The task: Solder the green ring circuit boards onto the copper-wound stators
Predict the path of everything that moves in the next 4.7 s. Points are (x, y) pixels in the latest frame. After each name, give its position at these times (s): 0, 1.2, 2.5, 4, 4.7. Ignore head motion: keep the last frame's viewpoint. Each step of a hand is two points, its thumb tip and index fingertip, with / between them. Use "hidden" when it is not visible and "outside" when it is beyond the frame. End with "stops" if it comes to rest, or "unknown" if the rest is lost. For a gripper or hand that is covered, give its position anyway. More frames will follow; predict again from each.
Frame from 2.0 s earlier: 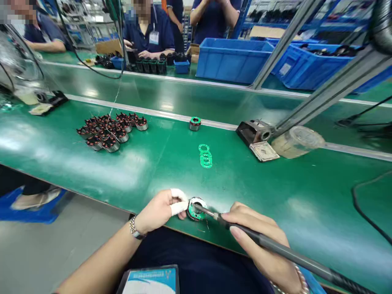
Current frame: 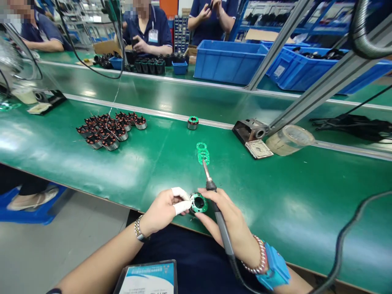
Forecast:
soldering iron: (219, 216) (255, 235) (213, 214) (241, 226) (251, 240)
left hand: (194, 203)/(190, 204) (191, 199)/(188, 201) (189, 205)/(189, 208) (192, 195)/(187, 198) (190, 195)/(186, 197)
right hand: (201, 208)/(199, 195) (226, 218)/(215, 216) (197, 208)/(197, 196) (219, 210)/(211, 204) (224, 221)/(213, 216)

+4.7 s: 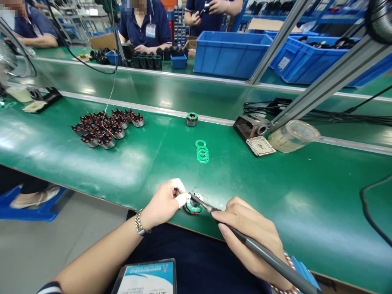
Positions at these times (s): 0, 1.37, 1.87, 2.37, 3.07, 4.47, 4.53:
soldering iron: (251, 243) (214, 212) (210, 206) (206, 199) (222, 210) (220, 214) (220, 215)
stator with green ring board: (194, 204) (198, 201) (185, 206) (174, 210) (202, 216) (200, 210) (199, 210)
left hand: (188, 195)/(184, 197) (185, 198)/(188, 196) (181, 189)/(182, 192) (188, 211)/(189, 194) (188, 202)/(190, 202) (190, 196)/(192, 201) (189, 198)/(193, 202)
right hand: (223, 223)/(211, 218) (196, 209)/(194, 194) unknown

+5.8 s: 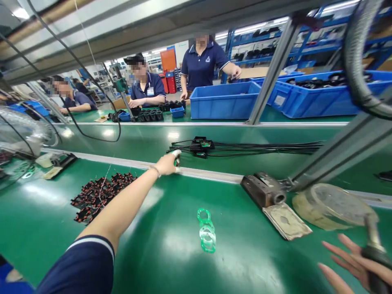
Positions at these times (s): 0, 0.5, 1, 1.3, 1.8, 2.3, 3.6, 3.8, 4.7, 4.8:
soldering iron: hidden hidden (246, 263) (217, 245) (234, 281) outside outside outside outside outside
stator with green ring board: (176, 158) (144, 170) (94, 188) stops
stator with green ring board: (176, 164) (149, 174) (100, 193) stops
copper-wound stator: hidden hidden hidden (101, 212) (103, 232) outside outside outside outside outside
green ring circuit board: (208, 244) (208, 244) (208, 244) (207, 234) (219, 261) outside outside outside outside outside
left hand: (179, 169)/(181, 152) (161, 153)/(156, 141) (125, 201)/(120, 181) (108, 217)/(99, 199) (109, 236)/(111, 229) outside/(166, 282) outside outside outside outside

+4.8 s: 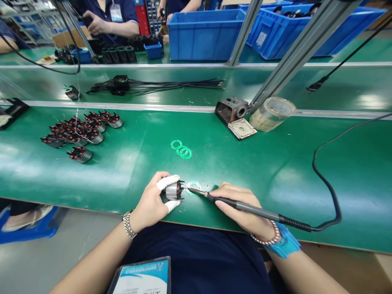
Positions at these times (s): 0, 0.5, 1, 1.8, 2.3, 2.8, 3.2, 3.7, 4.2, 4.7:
soldering iron: (245, 207) (246, 209) (252, 207) (226, 205) (218, 196) (230, 193) (213, 197) (206, 195) (201, 197) (200, 199)
copper-wound stator: (174, 190) (174, 190) (174, 191) (176, 193) (179, 191) stops
green ring circuit board: (194, 188) (194, 188) (194, 188) (202, 193) (197, 185) (203, 183) (193, 186) (185, 188) (185, 192) (184, 188)
left hand: (177, 198)/(179, 176) (177, 196)/(180, 176) (176, 196)/(180, 177) (180, 199)/(180, 179) (208, 181)/(209, 171) (187, 191)/(184, 176) (190, 200)/(186, 174) (190, 199)/(189, 179) (190, 201)/(187, 180) (187, 198)/(185, 178)
right hand: (216, 198)/(209, 196) (217, 199)/(208, 198) (223, 195)/(215, 191) (208, 192)/(205, 184) (189, 199)/(201, 176) (197, 196)/(210, 169) (191, 195)/(191, 174) (178, 199)/(182, 175) (181, 201)/(178, 185) (179, 195)/(178, 180)

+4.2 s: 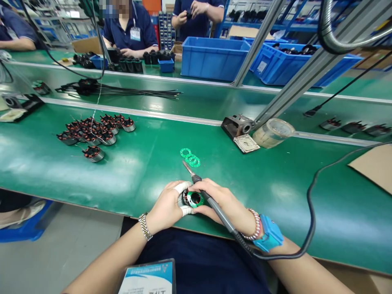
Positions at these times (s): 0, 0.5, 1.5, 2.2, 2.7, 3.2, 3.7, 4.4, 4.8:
soldering iron: (213, 204) (212, 206) (213, 206) (229, 217) (253, 225) (258, 227) (222, 208) (209, 211) (214, 213)
left hand: (199, 208)/(196, 188) (195, 205)/(194, 185) (185, 193)/(182, 192) (193, 189)/(188, 192) (191, 190)/(187, 192) (190, 190)/(187, 192) (185, 189)/(185, 188) (193, 198)/(184, 200) (191, 193)/(186, 198)
right hand: (193, 207)/(190, 190) (191, 200)/(191, 186) (196, 206)/(195, 187) (208, 202)/(202, 199) (223, 211)/(215, 206) (229, 214)/(220, 208) (201, 204)/(197, 191) (195, 200)/(187, 193) (196, 200)/(191, 196)

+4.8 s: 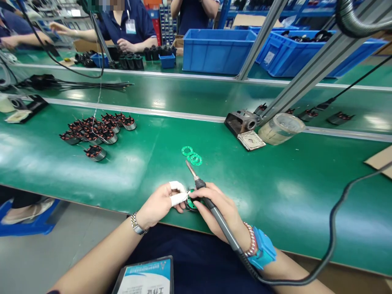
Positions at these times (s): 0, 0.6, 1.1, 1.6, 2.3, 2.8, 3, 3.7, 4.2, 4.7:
soldering iron: (216, 214) (209, 210) (254, 226) (252, 228) (308, 151) (215, 209) (210, 213) (201, 208) (238, 230) (238, 235)
copper-wound stator: (192, 200) (192, 201) (194, 201) (194, 201) (192, 199) (191, 199) (191, 199) (184, 201) (188, 200) (188, 200)
left hand: (191, 193)/(187, 197) (192, 194)/(186, 196) (190, 194)/(185, 196) (189, 194)/(185, 196) (185, 187)/(184, 189) (183, 205)/(186, 205) (187, 200)/(186, 200) (184, 195)/(181, 200) (183, 192)/(179, 197) (183, 192)/(179, 197)
right hand: (197, 201)/(192, 196) (196, 195)/(190, 187) (224, 210)/(213, 206) (223, 213)/(213, 211) (295, 137)/(295, 132) (198, 203)/(187, 200) (194, 205)/(189, 192) (188, 195)/(181, 193) (212, 213)/(203, 202) (213, 218)/(201, 213)

